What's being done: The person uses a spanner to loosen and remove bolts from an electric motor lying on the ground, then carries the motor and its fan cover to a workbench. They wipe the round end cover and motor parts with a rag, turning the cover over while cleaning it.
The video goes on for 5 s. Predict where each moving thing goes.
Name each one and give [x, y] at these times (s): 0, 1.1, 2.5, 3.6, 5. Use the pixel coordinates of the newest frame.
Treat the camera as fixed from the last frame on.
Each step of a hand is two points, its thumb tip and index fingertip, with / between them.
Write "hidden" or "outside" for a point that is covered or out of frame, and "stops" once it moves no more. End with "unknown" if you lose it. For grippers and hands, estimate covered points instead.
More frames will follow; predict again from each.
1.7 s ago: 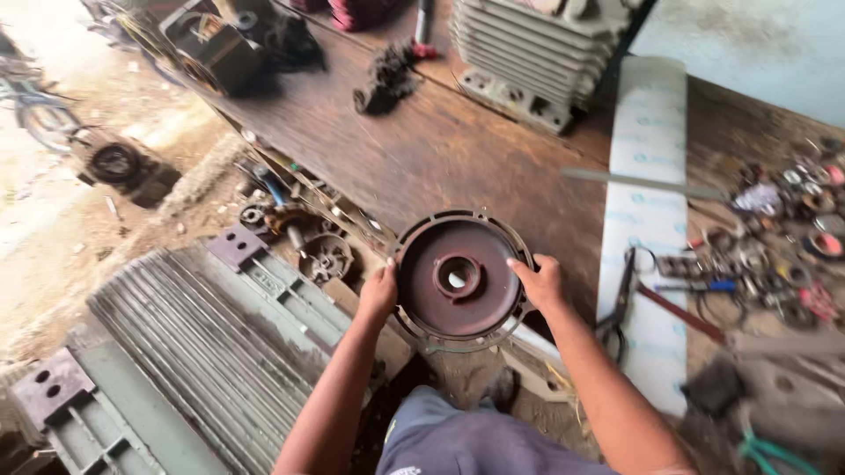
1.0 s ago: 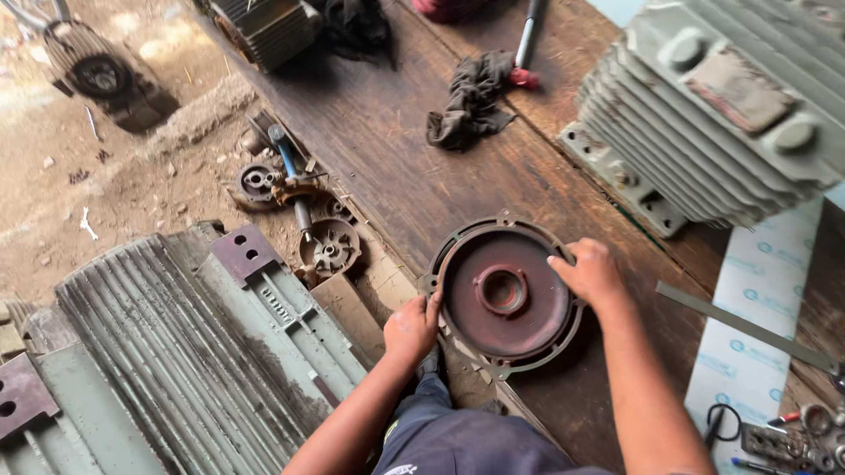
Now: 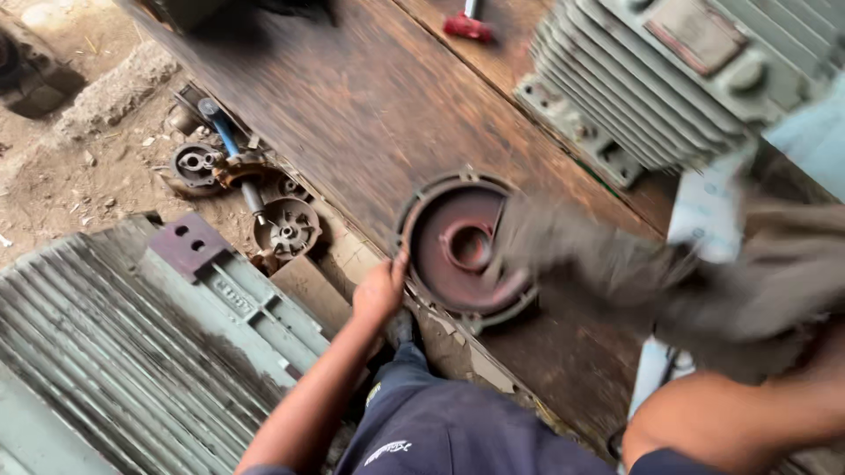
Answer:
round metal motor end cover: [470, 248] [469, 260] [484, 278] stops
grey-brown rag: [647, 277] [519, 255] [598, 266] [578, 302] [541, 305]
left hand: [404, 256]/[395, 273] [415, 233]/[392, 243] [426, 246]/[407, 262] [431, 221]/[414, 239] [441, 218]/[424, 235]
right hand: outside [531, 261]/[541, 229] [652, 287]/[666, 277] [596, 265]/[621, 248] [534, 266]/[519, 256]

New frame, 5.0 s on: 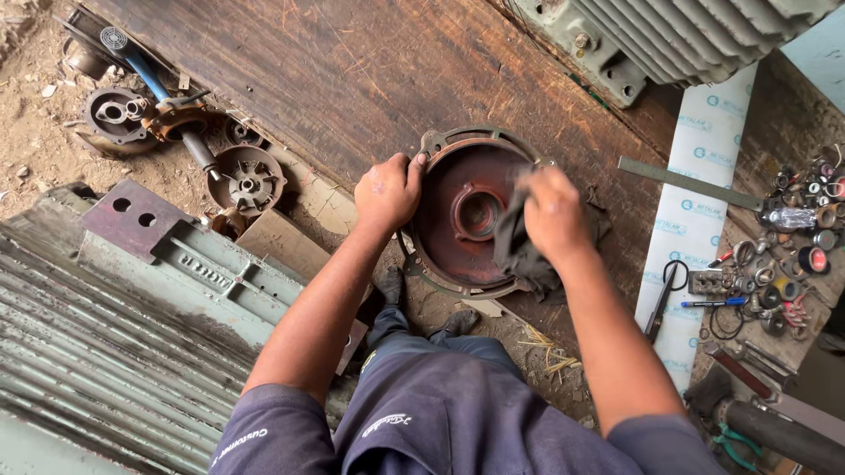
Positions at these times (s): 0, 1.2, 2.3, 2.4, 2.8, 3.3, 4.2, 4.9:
round metal motor end cover: [477, 214] [476, 213] [560, 233] [574, 248] [607, 295] [611, 296] [629, 309] [630, 310]
grey-brown rag: [535, 240] [538, 240] [569, 265] [561, 278] [491, 316] [506, 247] [550, 298] [596, 306]
left hand: [422, 156]/[404, 177] [418, 157]/[401, 176] [548, 180]/[521, 162] [568, 200]/[536, 180] [608, 267]/[585, 232] [650, 258]/[623, 216] [721, 306]/[693, 253] [725, 304]/[703, 251]
right hand: [527, 200]/[510, 190] [483, 278]/[467, 274] [577, 260]/[589, 242] [560, 284]/[582, 270] [500, 315]/[492, 305] [484, 255]/[491, 239] [565, 311]/[566, 308] [644, 330]/[657, 315]

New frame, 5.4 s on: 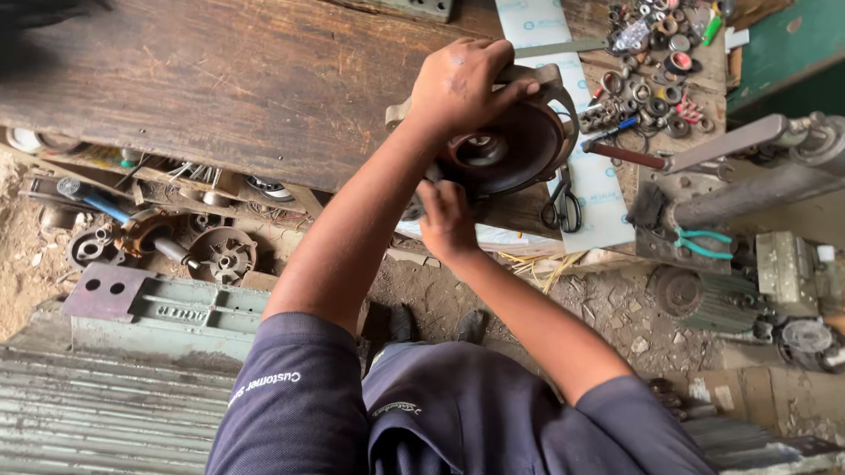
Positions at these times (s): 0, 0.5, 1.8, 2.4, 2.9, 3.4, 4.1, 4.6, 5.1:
round metal motor end cover: [488, 137] [477, 131] [446, 110] [443, 109] [437, 115] [435, 112] [436, 113] [452, 112] [441, 114]
grey-brown rag: [422, 195] [421, 195] [460, 206] [454, 203] [392, 156] [461, 173] [398, 202] [374, 220] [404, 234]
left hand: [534, 86]/[500, 66] [513, 69]/[476, 56] [449, 48]/[415, 47] [423, 26]/[417, 39] [404, 41]/[400, 44] [407, 49]/[403, 56] [421, 55]/[411, 60] [446, 47]/[429, 56] [435, 47]/[422, 54]
right hand: [430, 214]/[420, 187] [440, 210]/[427, 195] [478, 192]/[484, 190] [475, 198]/[468, 178] [386, 191]/[384, 157] [459, 194]/[471, 165] [407, 218]/[401, 189] [390, 215]/[395, 192] [416, 225]/[405, 199]

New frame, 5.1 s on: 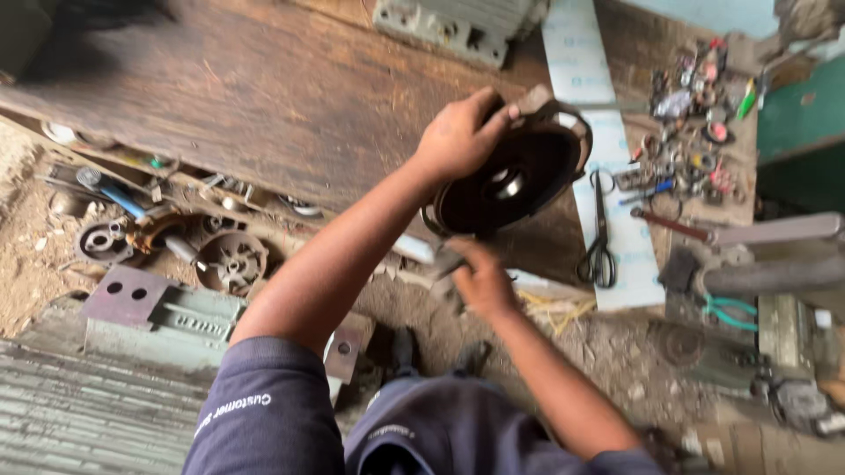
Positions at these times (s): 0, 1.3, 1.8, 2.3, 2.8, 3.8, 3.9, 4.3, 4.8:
round metal motor end cover: [508, 168] [502, 190] [491, 177] [488, 173] [491, 175] [504, 173] [505, 174] [511, 174] [523, 181]
grey-brown rag: [446, 273] [531, 209] [527, 263] [558, 274] [470, 287] [463, 268] [487, 258] [484, 220] [465, 238]
left hand: [516, 107]/[496, 108] [501, 135]/[489, 135] [477, 137]/[462, 120] [478, 124]/[460, 115] [480, 126]/[467, 122] [511, 124]/[491, 114] [511, 123]/[490, 116] [516, 132]/[494, 124] [528, 161]/[498, 149]
right hand: [458, 265]/[450, 239] [564, 207]/[573, 187] [557, 254]/[578, 229] [469, 267]/[482, 247] [557, 260]/[555, 241] [501, 253]/[497, 243] [523, 242]/[520, 235] [476, 228]/[490, 200] [494, 220]/[502, 207]

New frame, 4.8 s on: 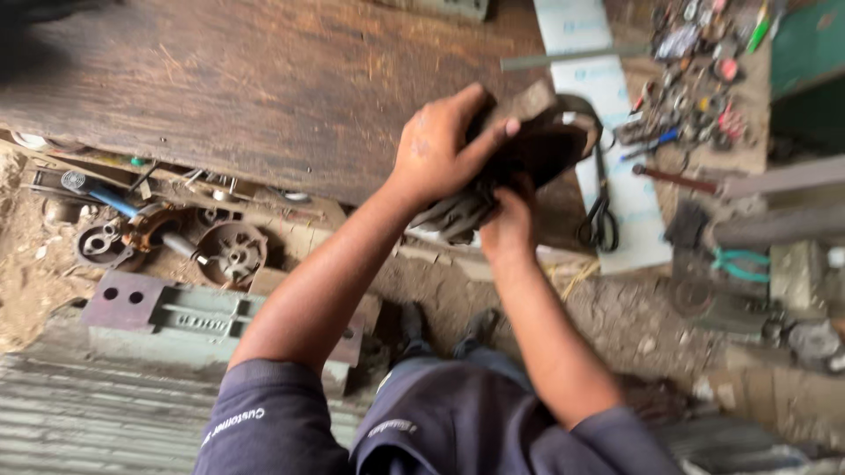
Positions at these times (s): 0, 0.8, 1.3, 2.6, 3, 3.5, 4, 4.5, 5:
round metal motor end cover: [512, 148] [498, 161] [535, 156] [539, 150] [537, 137] [539, 143] [532, 154] [517, 151] [522, 152]
grey-brown rag: [459, 211] [486, 218] [468, 214] [458, 234] [469, 223] [480, 223] [498, 236] [464, 207] [459, 204]
left hand: [516, 125]/[483, 114] [490, 124]/[455, 119] [536, 128]/[500, 114] [547, 114]/[508, 103] [552, 96]/[510, 96] [557, 95]/[518, 91] [536, 118]/[506, 98] [506, 115]/[479, 99] [516, 124]/[484, 111]
right hand: [488, 189]/[495, 175] [507, 199]/[517, 177] [462, 190]/[476, 159] [490, 188]/[505, 152] [492, 190]/[510, 145] [504, 219]/[491, 187] [507, 238]/[500, 227] [479, 201]/[485, 172] [466, 190]/[485, 158]

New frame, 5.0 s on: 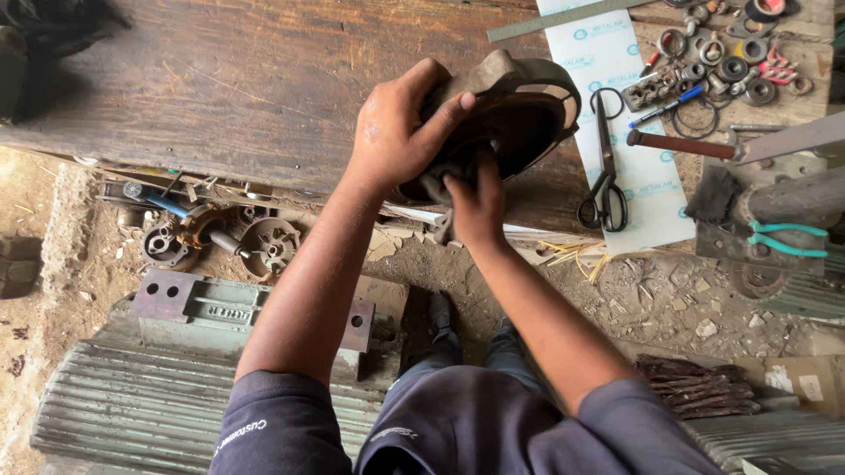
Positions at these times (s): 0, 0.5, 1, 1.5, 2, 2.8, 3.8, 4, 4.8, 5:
round metal motor end cover: [486, 129] [482, 122] [473, 123] [466, 125] [469, 119] [459, 127] [444, 127] [428, 125] [434, 130] [443, 130]
grey-brown rag: [445, 189] [479, 192] [469, 152] [444, 209] [446, 220] [476, 186] [513, 259] [527, 250] [452, 100] [510, 118]
left hand: [471, 100]/[443, 88] [478, 80]/[449, 70] [445, 92]/[415, 98] [434, 97]/[409, 98] [443, 100]/[416, 99] [452, 156]/[476, 70] [476, 81]/[424, 62] outside/[407, 24] [369, 93]/[360, 113] [375, 100]/[369, 121]
right hand: [452, 173]/[469, 138] [485, 184]/[472, 156] [452, 191]/[460, 155] [463, 180]/[454, 160] [449, 186]/[457, 151] [467, 173]/[451, 149] [510, 264]/[506, 242] [551, 260]/[537, 246] [457, 107]/[467, 84] [536, 67]/[543, 51]

